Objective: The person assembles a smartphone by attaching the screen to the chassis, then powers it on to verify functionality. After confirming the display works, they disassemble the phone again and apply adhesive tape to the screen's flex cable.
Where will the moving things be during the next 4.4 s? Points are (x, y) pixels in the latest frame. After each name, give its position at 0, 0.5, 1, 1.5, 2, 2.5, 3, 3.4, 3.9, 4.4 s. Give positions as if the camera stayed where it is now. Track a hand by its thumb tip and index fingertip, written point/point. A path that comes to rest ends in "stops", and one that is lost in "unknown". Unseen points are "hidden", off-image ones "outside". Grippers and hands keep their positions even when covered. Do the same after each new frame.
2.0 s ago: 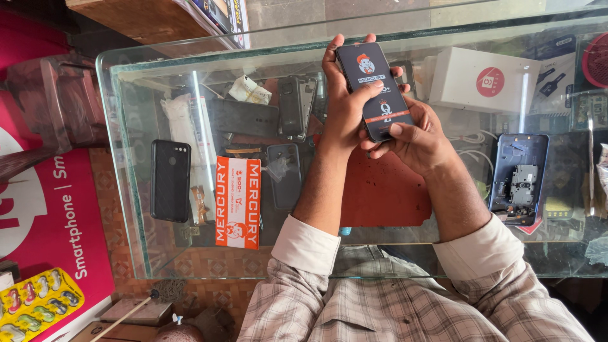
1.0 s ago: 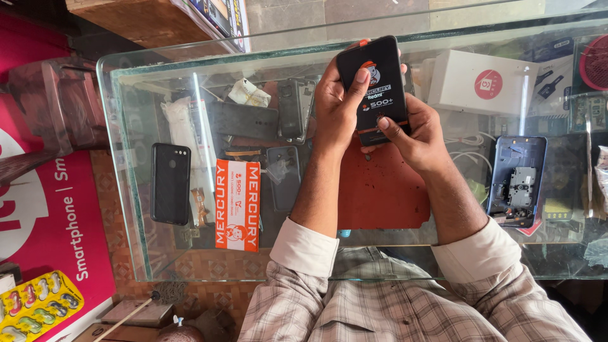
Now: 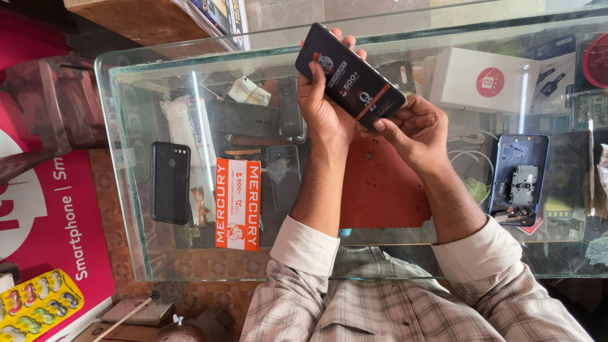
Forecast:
replacement phone screen with green backing and flex cable: (350, 78) (357, 75) (360, 79) (365, 79) (373, 77) (372, 80) (372, 80) (355, 87) stops
phone chassis with battery and circuit board: (350, 80) (357, 77) (360, 81) (363, 81) (367, 80) (364, 83) (367, 83) (355, 88) stops
left hand: (311, 65)/(319, 37) (330, 65)/(328, 33) (303, 66)/(349, 34) (318, 64)/(339, 25) (347, 67)/(348, 22) (357, 76)/(347, 23) (344, 72)/(349, 22) (360, 64)/(352, 44) (356, 61)/(348, 54) (343, 56)/(340, 54)
right hand: (380, 120)/(386, 108) (391, 108)/(394, 110) (384, 112)/(377, 112) (382, 129)/(375, 105) (391, 131)/(378, 108) (395, 135)/(379, 112) (386, 138)/(375, 109) (369, 138)/(371, 103) stops

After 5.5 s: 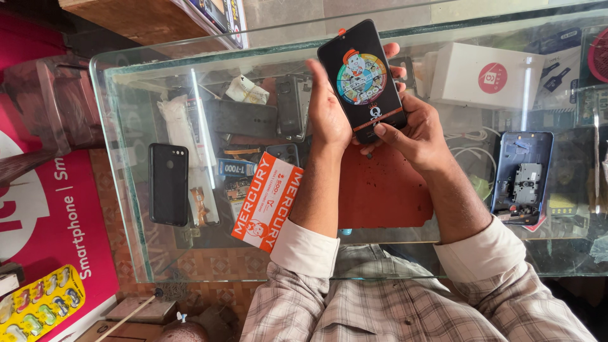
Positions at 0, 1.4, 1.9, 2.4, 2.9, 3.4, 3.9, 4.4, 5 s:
left hand: (307, 63)/(368, 38) (296, 64)/(353, 34) (296, 65)/(355, 35) (296, 66)/(352, 36) (303, 63)/(361, 40) (310, 65)/(364, 42) (320, 66)/(381, 60) (324, 71)/(378, 54) (318, 68)/(377, 57)
right hand: (377, 125)/(373, 100) (379, 127)/(371, 103) (368, 140)/(370, 106) (370, 137)/(371, 104) (389, 119)/(384, 108) (405, 97)/(411, 94) (403, 100)/(408, 103) (405, 104)/(408, 104) (403, 99)/(411, 98)

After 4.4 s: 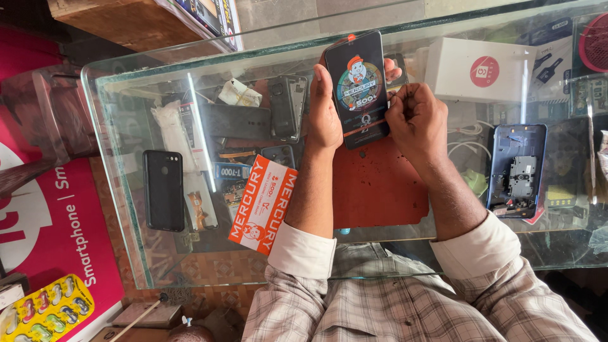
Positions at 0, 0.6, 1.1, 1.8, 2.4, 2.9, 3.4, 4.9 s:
left hand: (312, 70)/(366, 51) (306, 67)/(364, 53) (315, 70)/(364, 46) (308, 66)/(365, 52) (310, 73)/(357, 47) (313, 74)/(359, 51) (307, 74)/(358, 51) (317, 58)/(367, 42)

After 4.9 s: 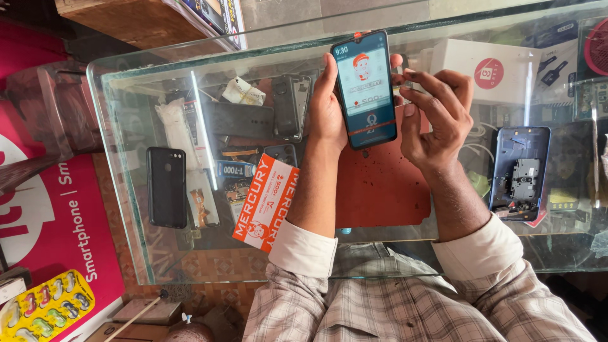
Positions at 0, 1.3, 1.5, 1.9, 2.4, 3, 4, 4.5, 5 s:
replacement phone screen with green backing and flex cable: (365, 89) (358, 177) (359, 185) (367, 193) (367, 195) (364, 192) stops
phone chassis with battery and circuit board: (365, 91) (358, 179) (359, 187) (367, 195) (367, 197) (364, 194) stops
left hand: (323, 55)/(374, 40) (291, 162)/(333, 134) (294, 171)/(334, 138) (307, 171)/(371, 148) (306, 179)/(353, 150) (299, 175)/(360, 151) (299, 173)/(360, 148) (297, 178)/(356, 152) (297, 177)/(354, 150)
right hand: (410, 105)/(402, 91) (398, 243)/(389, 228) (409, 243)/(400, 243) (389, 261)/(388, 274) (407, 253)/(399, 250) (398, 259)/(387, 250) (396, 258)/(395, 271) (389, 268)/(372, 255) (401, 255)/(397, 256)

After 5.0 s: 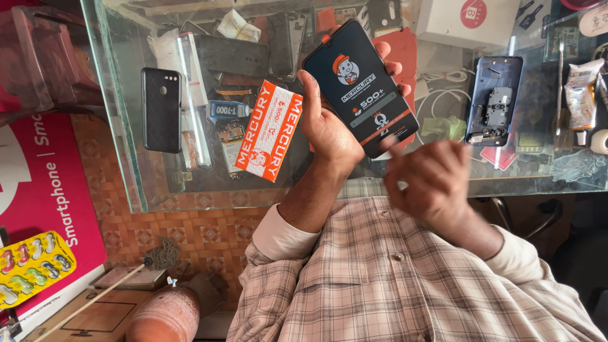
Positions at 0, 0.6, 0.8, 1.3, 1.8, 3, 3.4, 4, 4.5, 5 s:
replacement phone screen with green backing and flex cable: (360, 89) (368, 92) (378, 93) (398, 107) (406, 118) (383, 123) hidden hidden hidden hidden
phone chassis with battery and circuit board: (360, 91) (367, 94) (378, 95) (398, 109) (407, 120) (393, 121) (402, 140) (404, 144) (406, 139) (405, 145)
left hand: (295, 73)/(353, 41) (309, 77)/(364, 50) (319, 80)/(376, 54) (349, 81)/(404, 66) (367, 91)/(402, 87) (353, 96)/(393, 83) (359, 108)/(415, 114) (371, 117)/(424, 121) (370, 113)/(415, 125) (381, 110)/(420, 135)
right hand: (398, 154)/(394, 153) (393, 155)/(385, 134) (393, 147)/(383, 136) (423, 126)/(408, 95) (429, 102)/(410, 70) (395, 162)/(404, 135) (417, 126)/(437, 112) (421, 126)/(434, 98) (406, 127)/(431, 103) (411, 129)/(420, 98)

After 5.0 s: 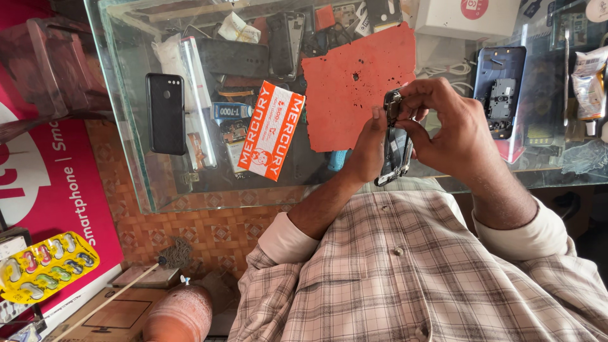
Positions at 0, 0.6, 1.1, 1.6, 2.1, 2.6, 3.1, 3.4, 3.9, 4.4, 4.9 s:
replacement phone screen with green backing and flex cable: hidden hidden hidden (365, 134) (351, 112) (339, 106) (340, 101) (345, 110) (362, 138) (393, 170) (387, 170)
phone chassis with battery and circuit board: (395, 139) (379, 118) (364, 107) (373, 104) (452, 72) (498, 93) (493, 79) (500, 44) (504, 36) stops
blue phone back housing: (499, 92) (499, 92) (499, 92) (499, 92) (499, 92) (499, 92) (508, 85) (515, 50) (510, 49) stops
left hand: (374, 106)/(415, 129) (336, 93)/(389, 83) (311, 96)/(360, 67) (321, 100)/(351, 80) (323, 93)/(352, 76) (299, 90)/(338, 69) (302, 97)/(337, 64) (311, 109)/(336, 73) (387, 186)/(351, 116) (377, 135)/(374, 99) (375, 123)/(386, 118)
right hand: (402, 123)/(408, 91) (416, 141)/(421, 110) (381, 152)/(405, 105) (389, 138)/(422, 93) (469, 119)/(516, 71) (504, 126)/(539, 92) (459, 140)/(512, 81) (468, 111)/(535, 40) (402, 119)/(388, 118) (396, 119)/(388, 129) (397, 129)/(417, 113)

